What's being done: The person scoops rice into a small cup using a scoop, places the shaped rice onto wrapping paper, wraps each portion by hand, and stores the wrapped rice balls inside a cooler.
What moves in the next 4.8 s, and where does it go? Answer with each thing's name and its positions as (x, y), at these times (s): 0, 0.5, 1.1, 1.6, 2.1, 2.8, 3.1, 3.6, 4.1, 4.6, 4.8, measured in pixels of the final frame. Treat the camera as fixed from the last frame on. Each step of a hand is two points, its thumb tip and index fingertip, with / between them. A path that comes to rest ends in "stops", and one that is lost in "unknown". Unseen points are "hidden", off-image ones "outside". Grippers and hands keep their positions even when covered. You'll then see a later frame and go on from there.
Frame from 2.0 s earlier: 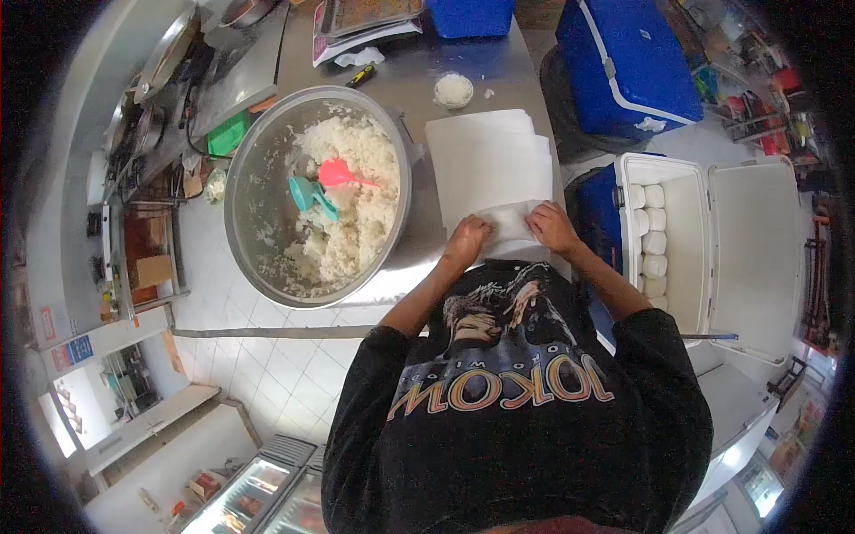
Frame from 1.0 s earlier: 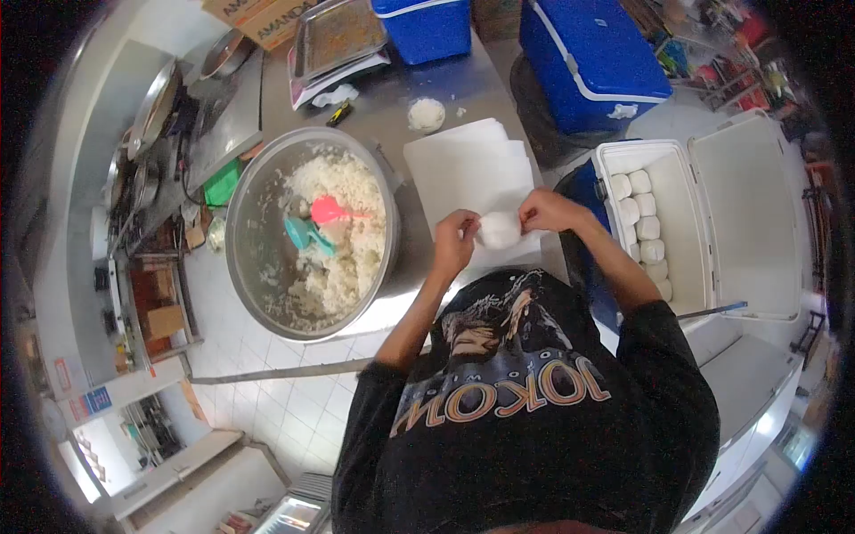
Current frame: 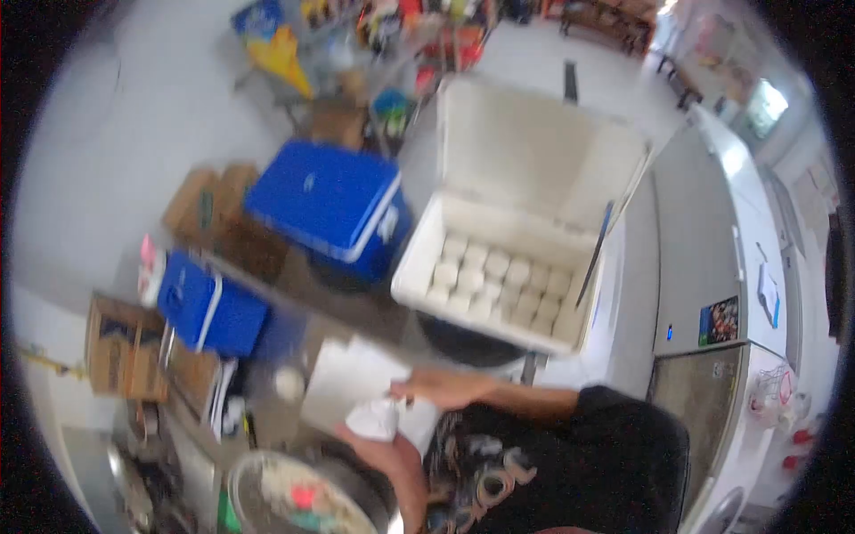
paper-wrapped rice ball: (374, 419) (398, 370) (451, 324) (494, 286) (494, 288) hidden hidden hidden hidden hidden hidden
small cup: (289, 383) (289, 383) (289, 383) (289, 383) (289, 383) (285, 387) (350, 407) (337, 504) outside outside outside
pink rice paddle: (305, 498) (305, 498) (305, 498) (305, 498) (305, 498) (305, 498) (305, 498) (305, 498) (299, 497) (262, 488) (273, 479)
left hand: (335, 425)/(354, 399) (372, 374)/(393, 353) (414, 337)/(411, 334) (413, 412)/(418, 415) (412, 405)/(386, 397) (388, 402)/(365, 403) (328, 419)/(339, 398) (330, 511)/(312, 509) outside outside outside
right hand: (392, 387)/(396, 400) (398, 380)/(400, 352) (453, 321)/(463, 310) (488, 282)/(503, 279) (502, 280)/(505, 279) (295, 396)/(262, 379) (361, 419)/(313, 401) (293, 486)/(286, 482) (297, 488)/(291, 488) (260, 485)/(257, 481) (270, 477)/(270, 472)

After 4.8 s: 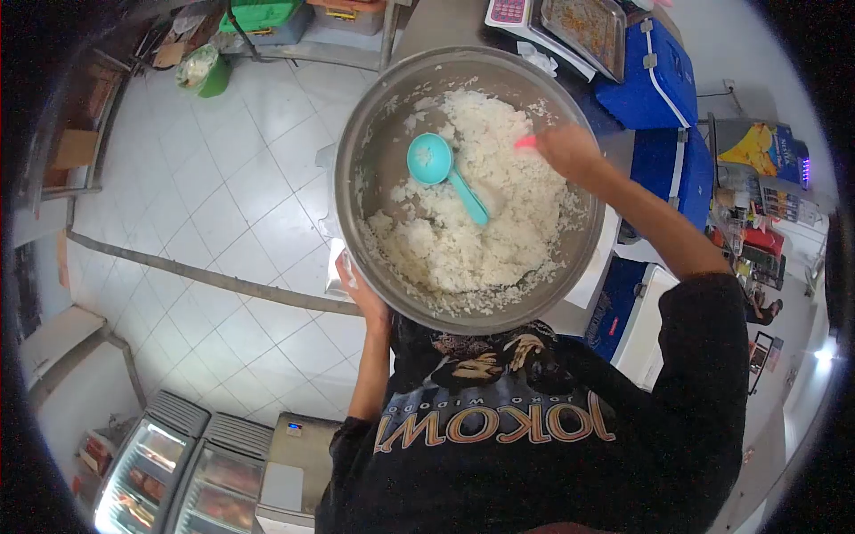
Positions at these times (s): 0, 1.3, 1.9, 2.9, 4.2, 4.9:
small cup: (346, 264) (349, 277) (505, 283) (435, 322) (508, 264) (517, 289)
pink rice paddle: (528, 142) (481, 280) (503, 211) (496, 259) (457, 185) (440, 195)
left hand: (353, 256)/(355, 246) (328, 277)/(334, 258) (456, 249)/(477, 211) (382, 302)/(395, 262) (420, 221)/(440, 197) (433, 226)/(453, 198)
right hand: (551, 150)/(552, 147) (496, 284)/(503, 282) (574, 263)/(553, 234) (520, 264)/(508, 254) (532, 261)/(514, 244) (524, 254)/(503, 241)

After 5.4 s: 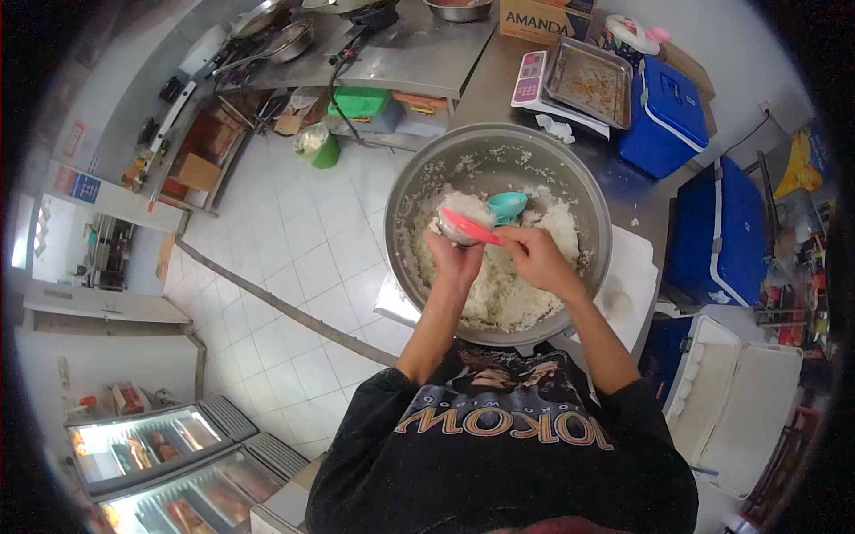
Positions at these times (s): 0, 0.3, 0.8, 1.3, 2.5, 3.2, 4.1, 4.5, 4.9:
small cup: (462, 220) (460, 226) (463, 232) (536, 238) (604, 246) (616, 192) stops
pink rice paddle: (470, 227) (472, 226) (514, 213) hidden (533, 231) stops
left hand: (438, 212)/(458, 195) (436, 214)/(458, 200) (431, 216)/(460, 204) (437, 211)/(468, 204) (480, 232)/(497, 191) (764, 272)/(761, 237) (781, 342)/(781, 304) (594, 338)/(597, 326) (599, 331)/(599, 323)
right hand: (506, 235)/(497, 229) (511, 238)/(500, 233) (535, 225)/(531, 195) (539, 266)/(553, 180) (598, 256)/(631, 205) (638, 257)/(657, 235) (650, 333)/(655, 321) (630, 342)/(632, 339) (631, 342)/(632, 340)

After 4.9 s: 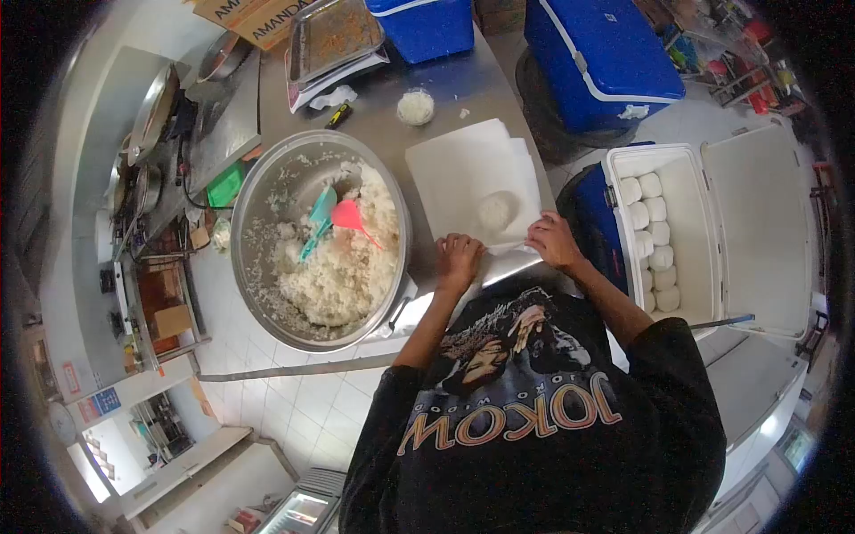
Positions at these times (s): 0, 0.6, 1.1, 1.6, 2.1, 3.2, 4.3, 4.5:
shaped rice ball: (496, 211) (496, 211) (496, 211) (501, 230) (495, 244) stops
white wrapping paper sheet: (473, 191) (474, 192) (474, 188) (494, 223) (492, 237) (491, 244) (493, 241) (499, 243)
left hand: (483, 254)/(479, 246) (482, 253)/(478, 249) (473, 246)/(474, 241) (465, 246)/(461, 247) (462, 258)/(457, 258) (459, 257)/(457, 261) (479, 221)/(474, 216) (488, 255)/(488, 250)
right hand: (530, 242)/(532, 237) (529, 241)/(531, 234) (529, 236)/(529, 228) (543, 215)/(545, 216) (535, 257)/(533, 249) (510, 251)/(508, 216) (505, 247)/(497, 202) (509, 243)/(496, 215)

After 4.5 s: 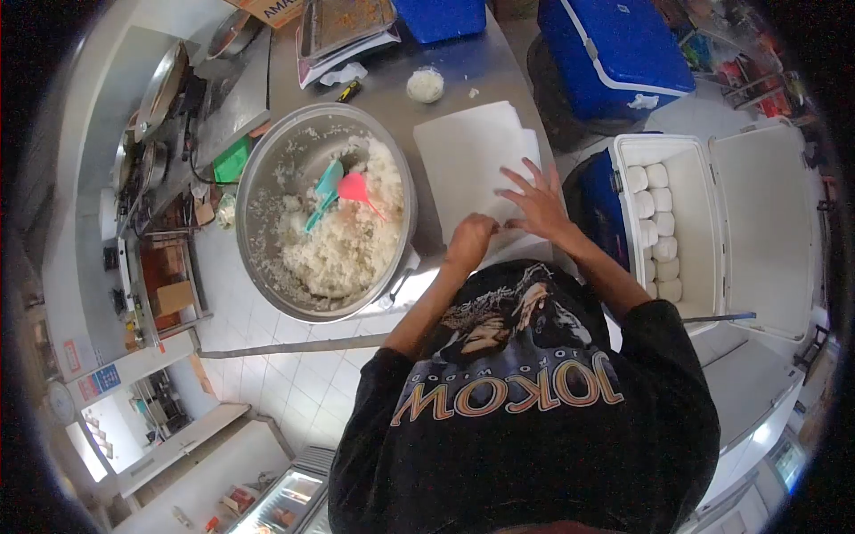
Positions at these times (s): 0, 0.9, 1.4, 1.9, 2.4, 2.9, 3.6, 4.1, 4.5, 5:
small cup: (425, 85) (425, 85) (425, 85) (425, 85) (425, 85) (425, 85) (425, 85) (425, 85) (425, 85) (441, 101)
shaped rice ball: (504, 218) (505, 235) (496, 231) (515, 236) (574, 249) (581, 246) (665, 267) (667, 247) hidden hidden
white wrapping paper sheet: (504, 220) (505, 238) (496, 231) (515, 236) (578, 249) (582, 247) (665, 267) (667, 247) hidden hidden
left hand: (492, 232)/(492, 227) (490, 262)/(490, 259) (482, 244)/(482, 241) (483, 242)/(485, 236) (535, 232)/(526, 216) (559, 199)/(563, 196) (532, 235)/(531, 220) (517, 248)/(514, 210) (519, 246)/(515, 209) (483, 200)/(483, 192)
right hand: (513, 220)/(501, 191) (530, 226)/(528, 224) (524, 222)/(517, 220) (541, 229)/(540, 223) (629, 255)/(617, 240) (608, 237)/(601, 229) (664, 257)/(673, 262) (656, 253)/(665, 258) (458, 111)/(470, 76) (446, 125)/(437, 76)

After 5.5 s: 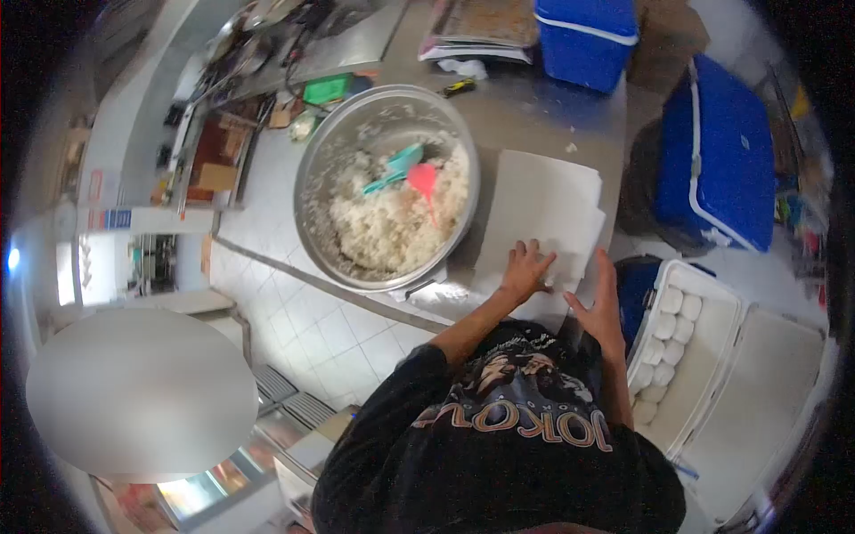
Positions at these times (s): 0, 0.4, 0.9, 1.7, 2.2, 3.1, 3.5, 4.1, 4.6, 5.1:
small cup: (540, 276) (384, 304) (248, 280) (227, 262) stops
pink rice paddle: (423, 182) (423, 182) (400, 181) (326, 211) stops
shaped rice ball: hidden (536, 268) (536, 268) (536, 268) (536, 268) (536, 268) (536, 268) (530, 295) (528, 290) (532, 278)
white wrapping paper sheet: (537, 230) (537, 230) (537, 230) (537, 230) (536, 241) (536, 241) (533, 243) (531, 271) (526, 282) (532, 275)
left hand: (551, 288)/(549, 250) (422, 296)/(413, 262) (297, 291)/(298, 282) (374, 320)/(399, 314) (502, 310)/(504, 298) (506, 299)/(504, 294) (516, 305)/(512, 296) (497, 307)/(496, 302) (499, 282)/(490, 271) (517, 261)/(514, 250)
right hand: (568, 295)/(598, 252) (448, 224)/(456, 217) (439, 196)/(433, 182) (541, 219)/(542, 223) (552, 308)/(559, 305) (549, 321)/(556, 317) (544, 319)/(555, 316) (566, 320)/(569, 324) (538, 303)/(547, 277) (534, 286)/(547, 254)

